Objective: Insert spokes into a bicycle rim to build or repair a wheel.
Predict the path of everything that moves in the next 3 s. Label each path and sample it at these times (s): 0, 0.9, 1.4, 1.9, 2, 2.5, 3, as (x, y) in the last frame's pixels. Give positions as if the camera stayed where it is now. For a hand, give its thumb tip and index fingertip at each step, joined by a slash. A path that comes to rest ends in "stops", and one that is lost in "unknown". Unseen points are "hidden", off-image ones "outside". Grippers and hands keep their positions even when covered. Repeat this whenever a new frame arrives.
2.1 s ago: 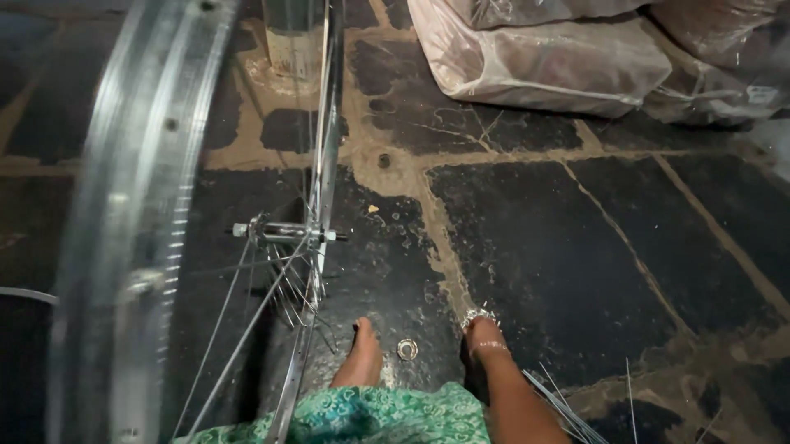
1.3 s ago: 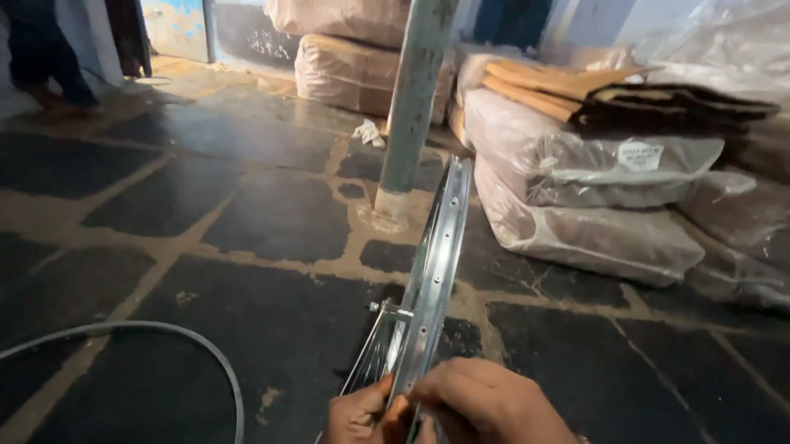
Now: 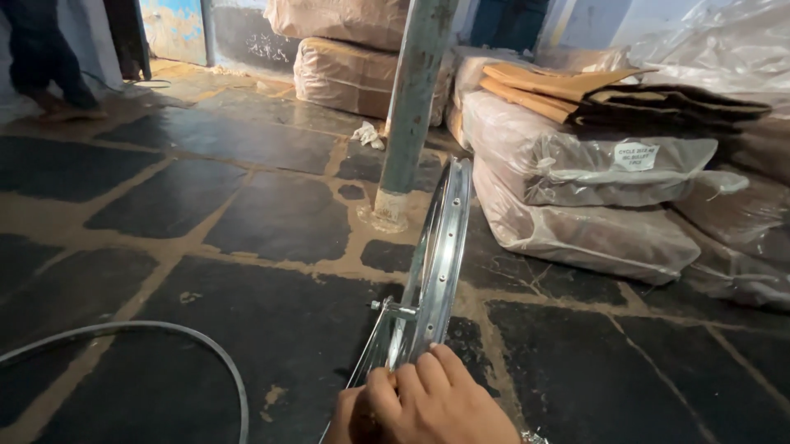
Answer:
silver bicycle wheel with hub and spokes: (426, 286) (429, 303) (425, 299) (420, 294) (422, 295) (420, 290) (420, 288)

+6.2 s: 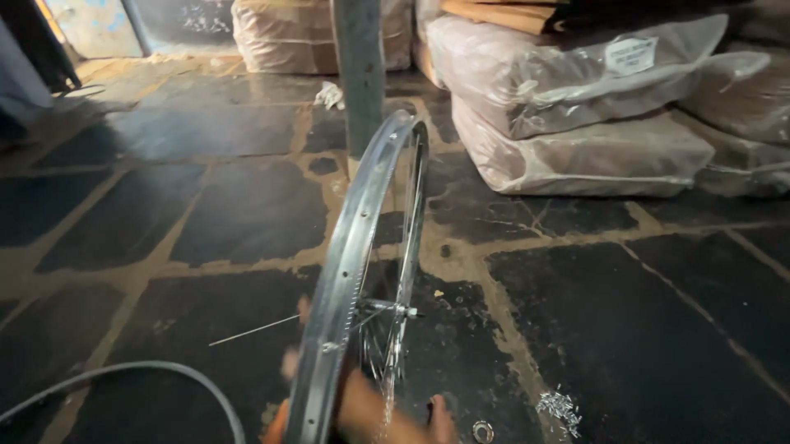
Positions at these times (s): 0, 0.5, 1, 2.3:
silver bicycle wheel with hub and spokes: hidden (372, 287) (384, 276) (362, 272)
right hand: (315, 345)/(316, 316) (391, 436)/(385, 413) (383, 421)/(363, 344) (361, 395)/(379, 350)

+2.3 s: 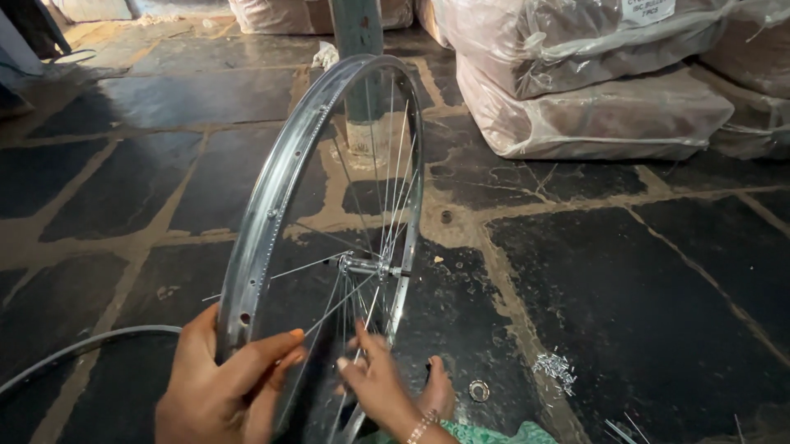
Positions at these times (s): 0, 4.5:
silver bicycle wheel with hub and spokes: (336, 247) (360, 273)
left hand: (303, 358)/(293, 329) (358, 426)/(363, 373)
right hand: (343, 367)/(363, 324) (428, 428)/(408, 426)

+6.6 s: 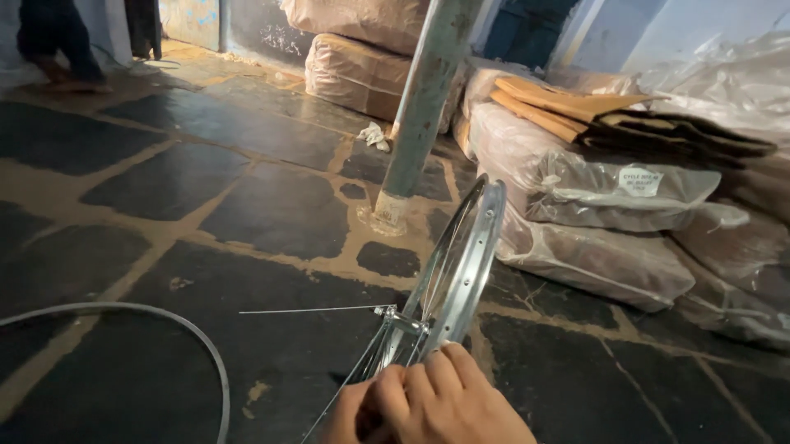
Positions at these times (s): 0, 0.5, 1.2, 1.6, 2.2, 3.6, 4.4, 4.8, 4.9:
left hand: (411, 407)/(419, 386) (396, 382)/(403, 368) (391, 407)/(383, 384) (369, 391)/(360, 379) (383, 406)/(373, 399) (409, 391)/(415, 371) (390, 423)/(381, 374) (398, 399)/(396, 345) (394, 394)/(384, 340)
right hand: (404, 390)/(408, 371) (416, 375)/(405, 366) (422, 383)/(408, 378) (414, 393)/(406, 380) (413, 390)/(403, 377) (433, 387)/(421, 376) (418, 381)/(430, 366) (422, 353)/(417, 342) (424, 347)/(417, 344)

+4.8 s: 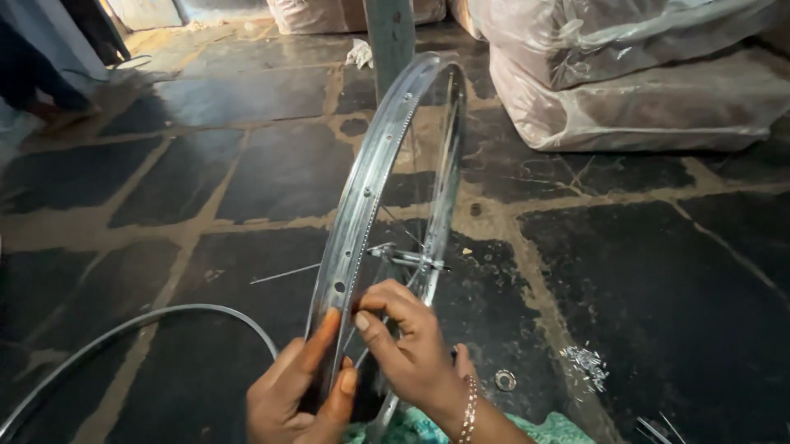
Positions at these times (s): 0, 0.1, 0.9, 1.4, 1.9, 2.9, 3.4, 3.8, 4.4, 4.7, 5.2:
silver bicycle wheel with hub and spokes: (390, 241) (393, 241) (411, 244) (404, 255) (389, 260) (391, 253) (401, 249) (407, 246) (417, 242) (393, 257) (365, 273)
left hand: (348, 374)/(332, 317) (343, 370)/(319, 313) (355, 372)/(321, 307) (359, 430)/(362, 393) (352, 415)/(371, 387) (359, 391)/(386, 353) unknown
right hand: (359, 321)/(356, 308) (358, 315)/(355, 310) (352, 322)/(355, 306) (370, 314)/(375, 299) (367, 295)/(373, 280) (379, 257)/(399, 240) (600, 338)/(601, 336) (572, 392)/(570, 389) (519, 317)/(516, 308) (419, 384)/(377, 379) (349, 384)/(332, 346)

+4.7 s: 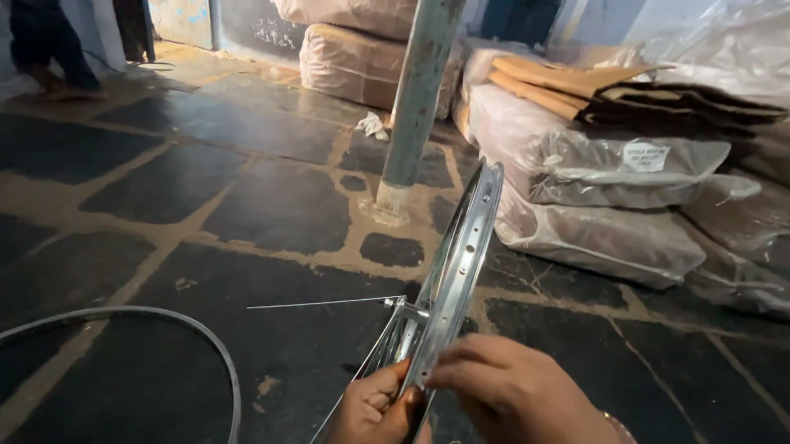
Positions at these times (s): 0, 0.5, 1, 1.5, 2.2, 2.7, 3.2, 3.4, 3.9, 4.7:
silver bicycle wheel with hub and spokes: (442, 290) (420, 297) (420, 296) (422, 296) (429, 295) (430, 292) (434, 295) (442, 294) (451, 285) (446, 287)
left hand: (414, 393)/(430, 365) (413, 398)/(426, 373) (407, 397)/(417, 389) (411, 400)/(416, 405) (413, 402)/(421, 392) (414, 406)/(419, 370) (415, 412)/(390, 357) (404, 398)/(391, 382) (394, 402)/(387, 384) (381, 403)/(368, 387)
right hand: (461, 392)/(433, 379) (408, 380)/(395, 347) (413, 392)/(399, 375) (406, 392)/(407, 382) (397, 396)/(409, 392) (400, 400)/(405, 375) (436, 382)/(436, 367) (440, 367)/(435, 346) (414, 389)/(407, 372) (402, 390)/(405, 375)

